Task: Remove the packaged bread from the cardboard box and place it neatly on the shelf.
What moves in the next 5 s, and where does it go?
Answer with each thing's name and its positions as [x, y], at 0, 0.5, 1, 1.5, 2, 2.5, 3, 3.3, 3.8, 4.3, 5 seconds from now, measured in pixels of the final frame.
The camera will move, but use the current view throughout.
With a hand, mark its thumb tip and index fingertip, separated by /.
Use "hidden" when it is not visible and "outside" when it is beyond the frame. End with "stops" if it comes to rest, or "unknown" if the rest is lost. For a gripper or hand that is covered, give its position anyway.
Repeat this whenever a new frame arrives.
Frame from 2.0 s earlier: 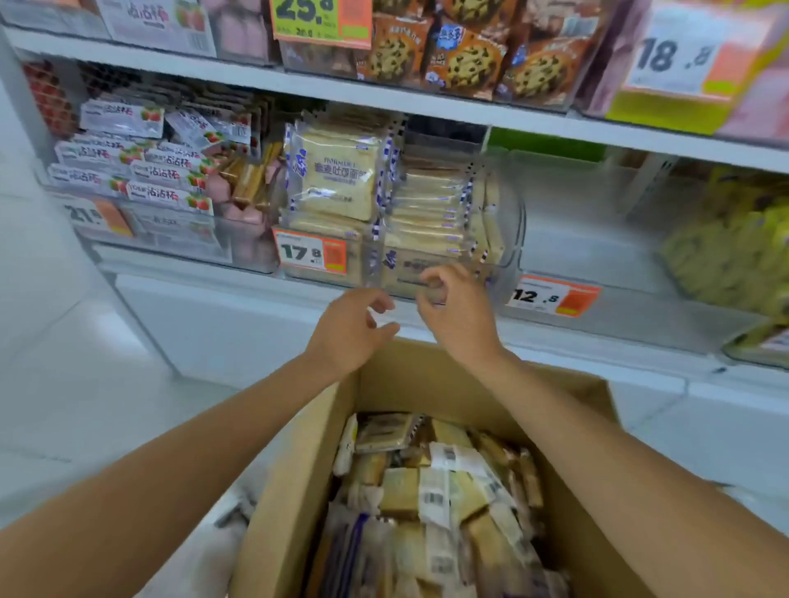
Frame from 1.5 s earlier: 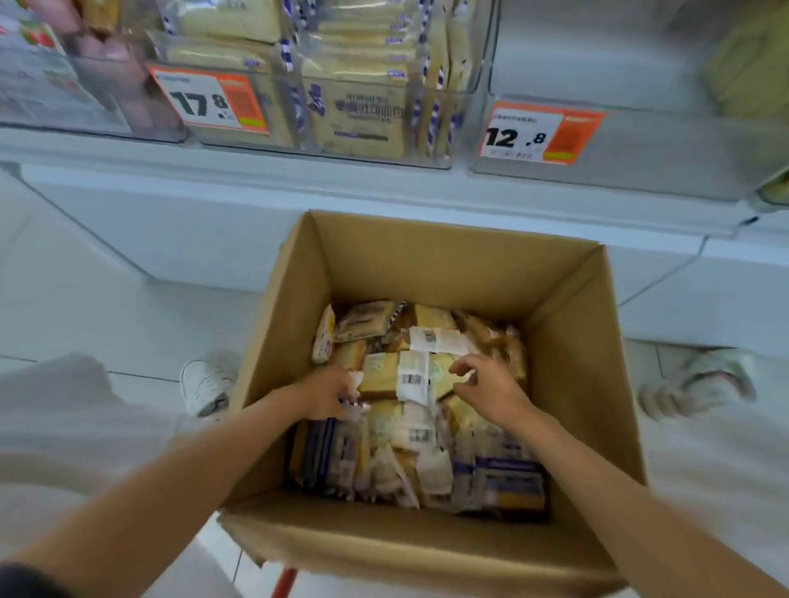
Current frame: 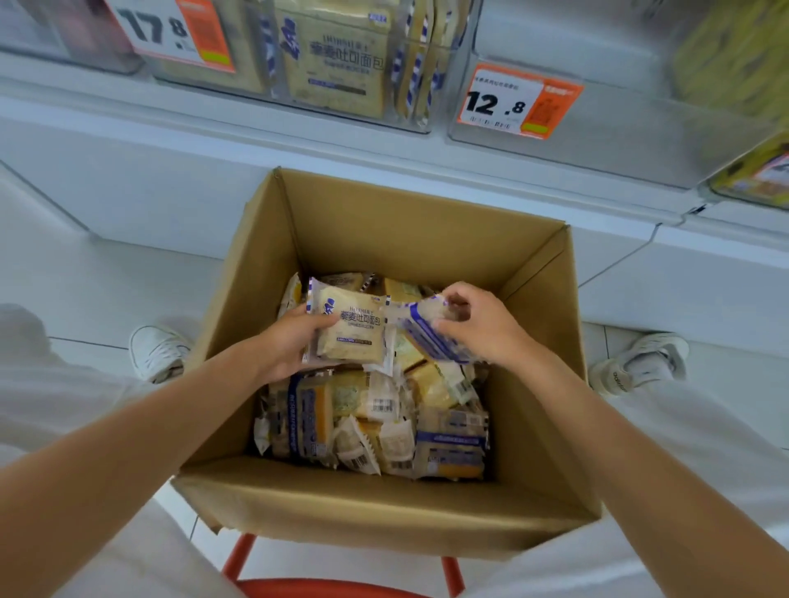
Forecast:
stack of blue-trimmed toast bread packs: [355, 325] [358, 267] outside outside outside outside outside outside outside outside outside
left hand: [339, 319]/[342, 312] [340, 266]/[358, 267] outside outside outside outside outside outside outside [296, 64]/[287, 4] [327, 381]/[327, 381]
right hand: [431, 320]/[436, 300] [369, 264]/[382, 261] [318, 15]/[373, 32] outside outside outside outside outside outside [349, 23]/[346, 22] [423, 365]/[415, 362]

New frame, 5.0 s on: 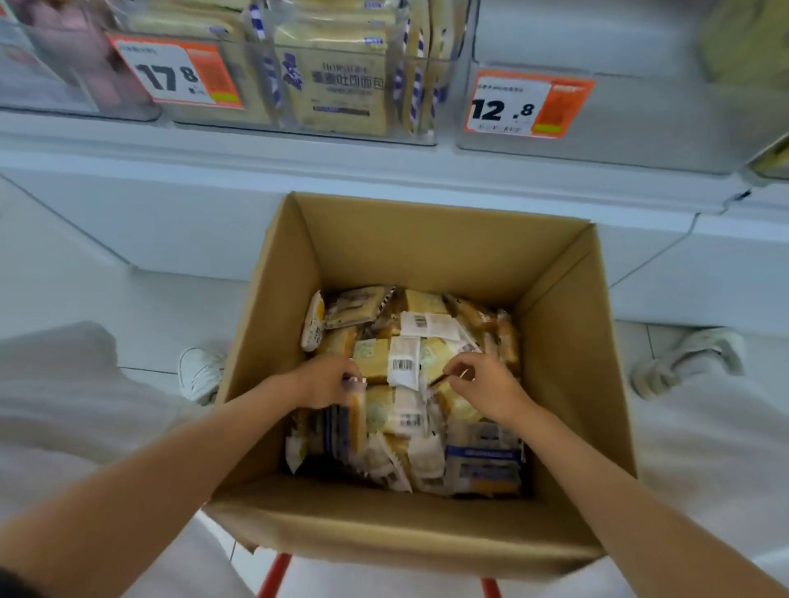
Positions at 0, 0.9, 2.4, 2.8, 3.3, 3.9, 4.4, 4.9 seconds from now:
stack of blue-trimmed toast bread packs: [338, 425] [390, 363] [385, 303] [393, 299] [358, 72] outside outside outside
left hand: [352, 399]/[353, 399] [379, 359]/[376, 351] [354, 279]/[376, 304] [376, 280]/[389, 288] outside/[279, 58] outside stops
right hand: [449, 378]/[441, 375] [406, 334]/[424, 299] [393, 344]/[390, 332] [398, 280]/[411, 275] [350, 53]/[380, 56] outside outside outside

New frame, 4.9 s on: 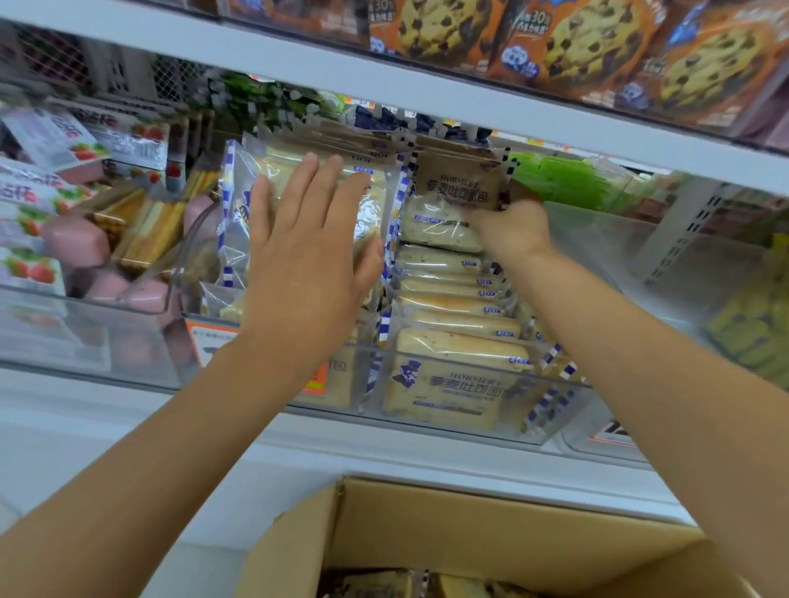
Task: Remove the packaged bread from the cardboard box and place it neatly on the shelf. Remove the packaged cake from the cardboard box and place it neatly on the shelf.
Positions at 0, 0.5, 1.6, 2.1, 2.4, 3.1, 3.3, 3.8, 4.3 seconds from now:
blue-trimmed toast bread pack: [376, 586] [376, 586] outside outside [519, 419] [446, 222] [454, 221] stops
left hand: [371, 231]/[354, 179] [375, 232]/[357, 169] outside outside [533, 444]/[476, 420] [363, 263]/[352, 199] [371, 265]/[353, 194] [487, 552]/[469, 520] outside
right hand: [464, 208]/[477, 196] [449, 235]/[504, 218] outside outside [579, 442]/[586, 433] [449, 213]/[494, 214] [454, 218]/[524, 210] [548, 566]/[540, 532] outside

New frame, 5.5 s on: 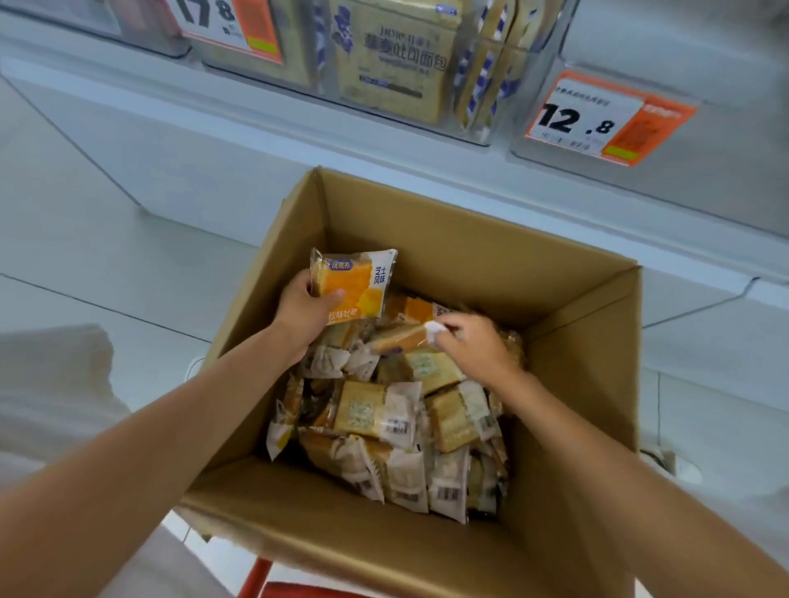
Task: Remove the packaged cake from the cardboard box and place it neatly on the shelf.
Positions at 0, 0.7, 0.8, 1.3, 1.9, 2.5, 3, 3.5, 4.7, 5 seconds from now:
stack of orange cake packs: [353, 285] [539, 187] [591, 130] outside outside [624, 6] stops
left hand: [342, 291]/[334, 275] [514, 105]/[482, 193] [571, 36]/[512, 152] outside outside [590, 0]/outside [384, 328]/[385, 330] [361, 325]/[364, 319] [349, 293]/[350, 297] [358, 286]/[356, 283]
right hand: [429, 335]/[430, 347] [567, 147]/[556, 137] [602, 113]/[598, 94] outside [614, 38]/[652, 3] [659, 80]/[660, 65] [462, 357]/[456, 350] [406, 329]/[404, 322] [433, 383]/[423, 358] [432, 325]/[436, 341]

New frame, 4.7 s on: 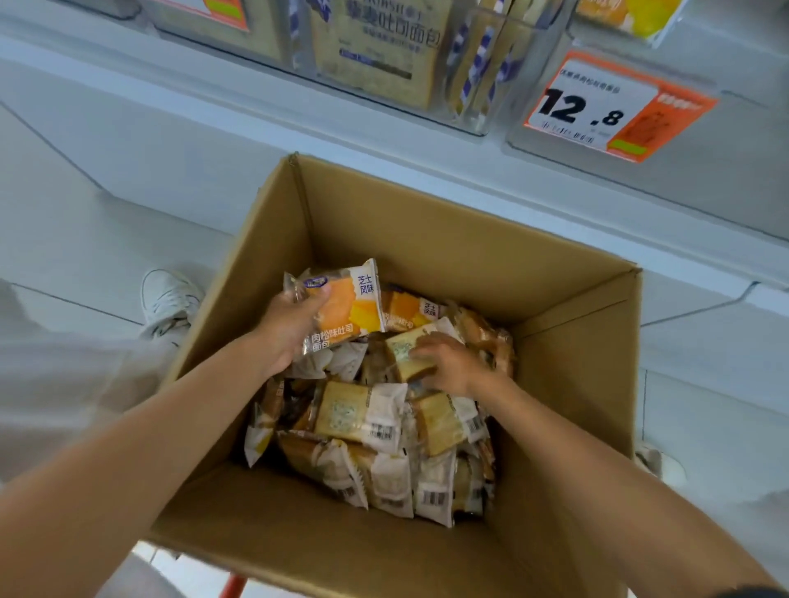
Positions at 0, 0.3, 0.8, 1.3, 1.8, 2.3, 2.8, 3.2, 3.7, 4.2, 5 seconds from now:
stack of orange cake packs: [339, 305] [343, 296] [449, 253] outside [624, 8] outside outside outside stops
stack of orange cake packs: hidden hidden hidden hidden hidden hidden hidden hidden hidden [392, 343] [352, 313]
left hand: [331, 290]/[333, 293] [341, 283]/[339, 280] [425, 226]/[435, 247] outside outside outside outside [512, 157]/[496, 153] [342, 338]/[337, 333] [375, 325]/[382, 334] [352, 322]/[343, 298]
right hand: [420, 383]/[410, 356] [420, 325]/[424, 342] [468, 241]/[488, 210] outside [621, 30]/outside [611, 57]/outside [639, 10]/outside [533, 244]/[534, 230] [366, 410]/[377, 373] [395, 377]/[397, 339] [435, 377]/[431, 372]

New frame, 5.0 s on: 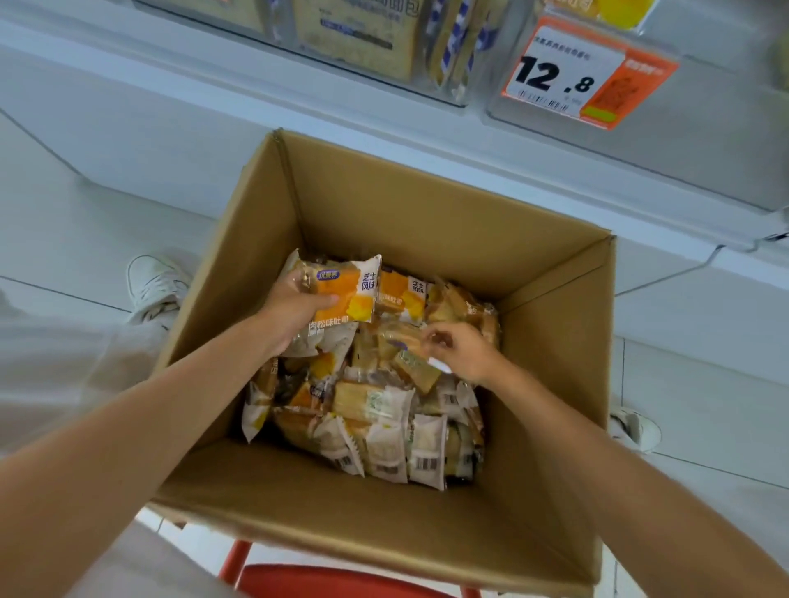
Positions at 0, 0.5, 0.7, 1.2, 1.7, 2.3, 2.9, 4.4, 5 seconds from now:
stack of orange cake packs: [341, 291] [438, 251] [473, 202] outside [592, 13] outside outside stops
orange cake pack: hidden hidden hidden hidden hidden hidden hidden [329, 291] [328, 274]
orange cake pack: hidden hidden hidden hidden hidden hidden hidden [396, 342] [429, 296]
left hand: [341, 298]/[332, 275] [441, 206]/[417, 218] [482, 134]/[486, 159] outside outside outside [369, 278]/[371, 272] [326, 293]/[319, 290] [324, 268]/[323, 265]
right hand: [424, 350]/[420, 346] [461, 178]/[461, 155] [506, 175]/[510, 144] outside [604, 14]/outside outside [442, 348]/[441, 330] [397, 352]/[400, 329] [454, 290]/[454, 288]

